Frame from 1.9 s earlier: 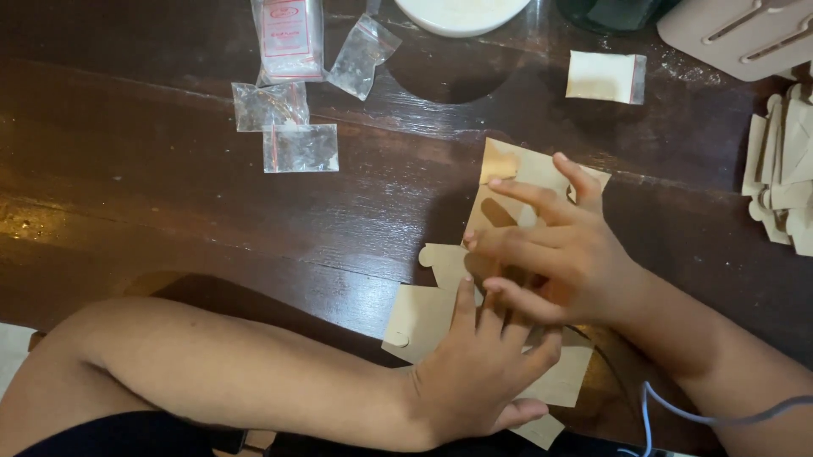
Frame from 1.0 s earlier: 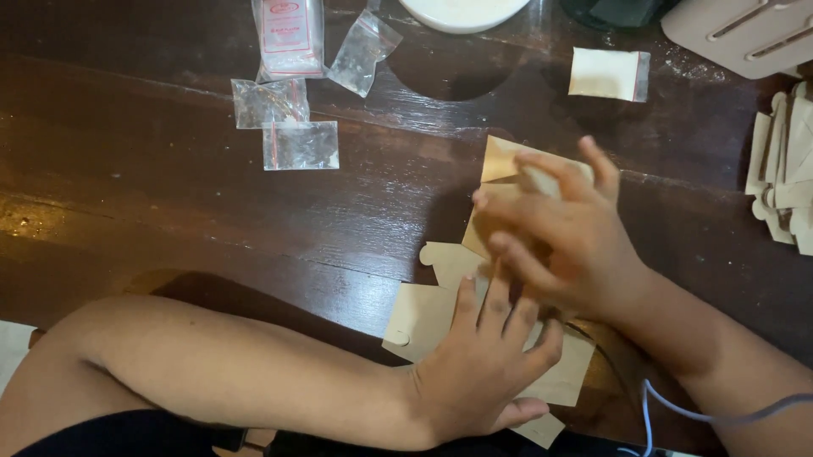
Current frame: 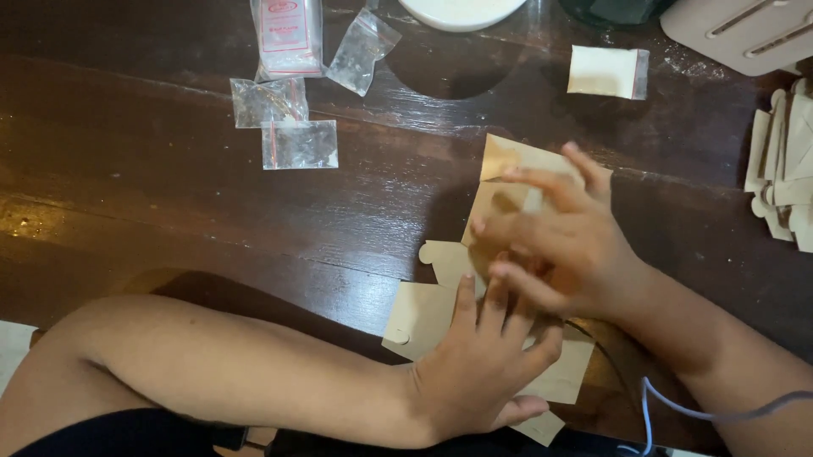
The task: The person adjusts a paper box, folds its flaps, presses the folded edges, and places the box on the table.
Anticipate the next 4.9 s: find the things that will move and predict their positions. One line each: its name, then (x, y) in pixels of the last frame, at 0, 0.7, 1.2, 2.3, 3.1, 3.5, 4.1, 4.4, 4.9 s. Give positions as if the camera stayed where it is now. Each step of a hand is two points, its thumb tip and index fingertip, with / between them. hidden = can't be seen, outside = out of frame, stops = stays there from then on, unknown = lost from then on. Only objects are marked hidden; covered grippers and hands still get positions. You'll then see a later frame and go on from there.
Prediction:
right hand: (491, 264)/(484, 242) (507, 218)/(490, 194) (498, 241)/(485, 230) (524, 222)/(490, 206) (517, 230)/(488, 217) (520, 232)/(488, 214) (510, 249)/(480, 230) (510, 257)/(483, 247) (508, 250)/(481, 227)

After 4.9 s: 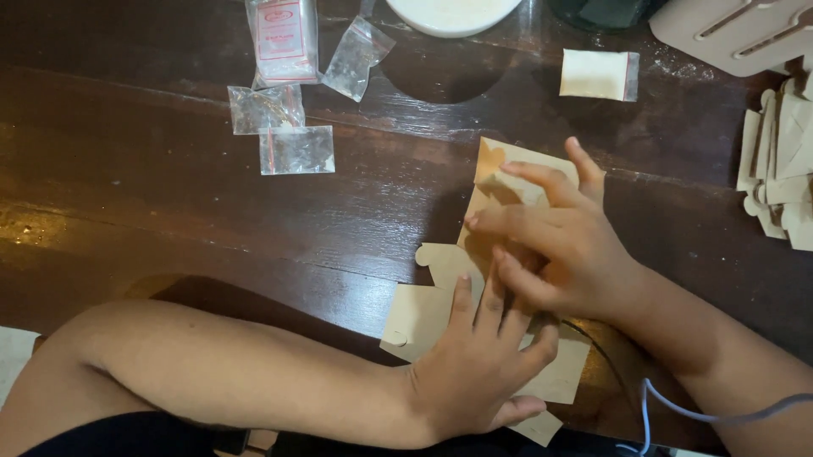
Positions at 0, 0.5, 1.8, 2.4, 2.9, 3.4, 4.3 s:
right hand: (502, 250)/(475, 227) (505, 249)/(485, 243) (501, 232)/(480, 224) (499, 254)/(478, 237) (506, 228)/(482, 212) (497, 239)/(478, 220) (492, 251)/(479, 239)

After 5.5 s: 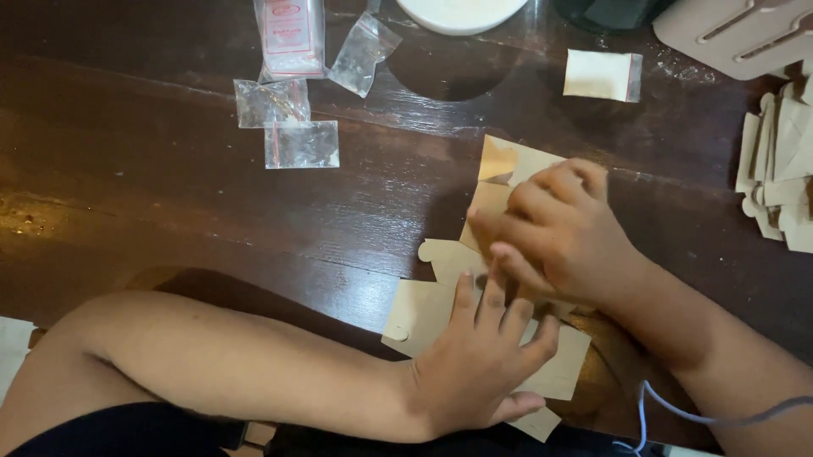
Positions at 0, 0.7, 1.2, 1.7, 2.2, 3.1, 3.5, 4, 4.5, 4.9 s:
right hand: (495, 247)/(478, 220) (496, 225)/(485, 201) (486, 274)/(472, 245) (482, 270)/(467, 231) (486, 241)/(479, 206) (494, 228)/(484, 202) (494, 230)/(483, 195) (495, 230)/(485, 212) (494, 229)/(480, 214) (490, 236)/(479, 220)

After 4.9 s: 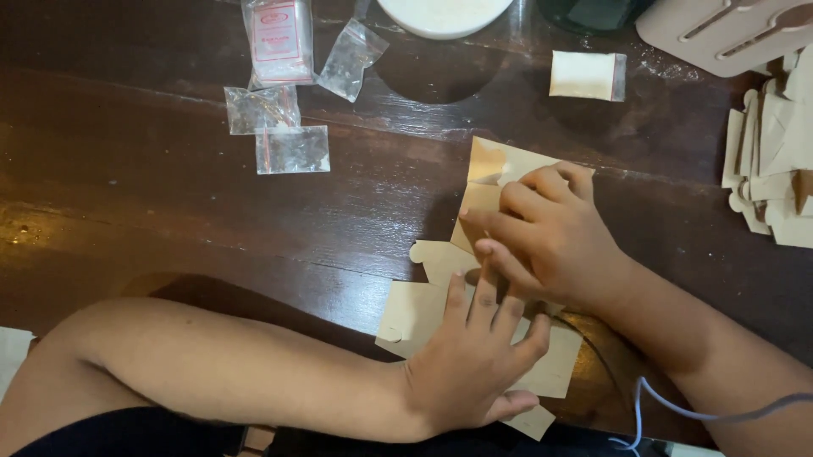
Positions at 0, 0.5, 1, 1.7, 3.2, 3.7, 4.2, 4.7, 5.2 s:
right hand: (482, 238)/(471, 222) (486, 236)/(470, 227) (489, 228)/(473, 213) (488, 220)/(478, 201) (480, 252)/(465, 231) (481, 266)/(463, 227) (480, 281)/(464, 237) (478, 267)/(462, 241) (472, 269)/(458, 240)

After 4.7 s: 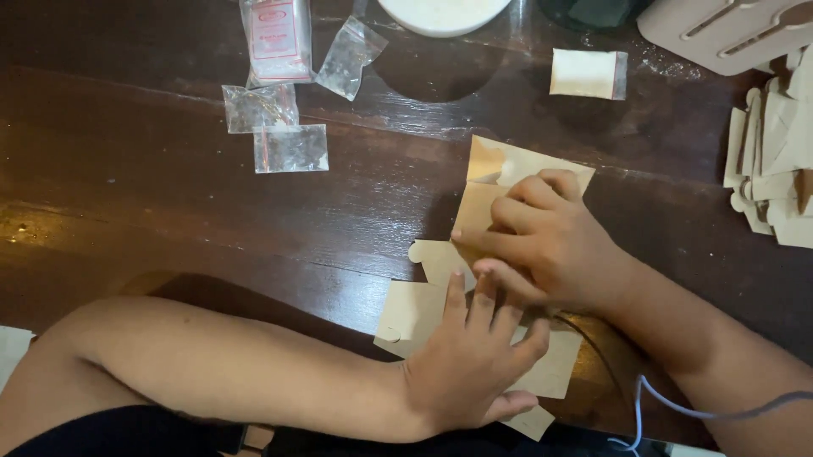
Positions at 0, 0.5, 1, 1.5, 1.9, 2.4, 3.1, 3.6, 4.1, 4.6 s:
right hand: (477, 266)/(462, 240) (471, 268)/(458, 238) (467, 266)/(463, 240) (464, 259)/(453, 233) (467, 252)/(457, 227) (467, 248)/(455, 219) (465, 240)/(462, 214) (470, 235)/(462, 207) (480, 227)/(472, 212) (475, 230)/(467, 198)

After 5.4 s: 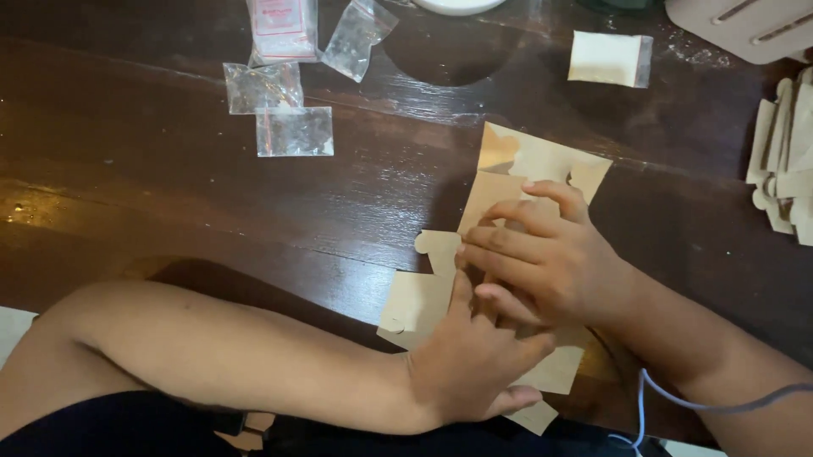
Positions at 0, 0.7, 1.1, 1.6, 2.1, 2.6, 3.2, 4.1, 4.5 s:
unfolded brown paper box: (500, 278) (502, 277) (503, 276) (504, 274) (512, 277) (510, 252) (498, 233) (554, 199) (554, 160)
left hand: (536, 397)/(545, 333) (537, 398)/(552, 317) (538, 397)/(549, 317) (538, 394)/(553, 310) (549, 394)/(558, 305) (555, 335)/(559, 265) (527, 155)/(512, 107) (554, 29)/outside (561, 13)/outside
right hand: (478, 287)/(467, 257) (494, 251)/(471, 228) (487, 257)/(475, 231) (491, 244)/(475, 221) (606, 170)/(556, 173) (668, 71)/(612, 87) (580, 97)/(570, 94) (663, 50)/(678, 47) (615, 109)/(612, 78)

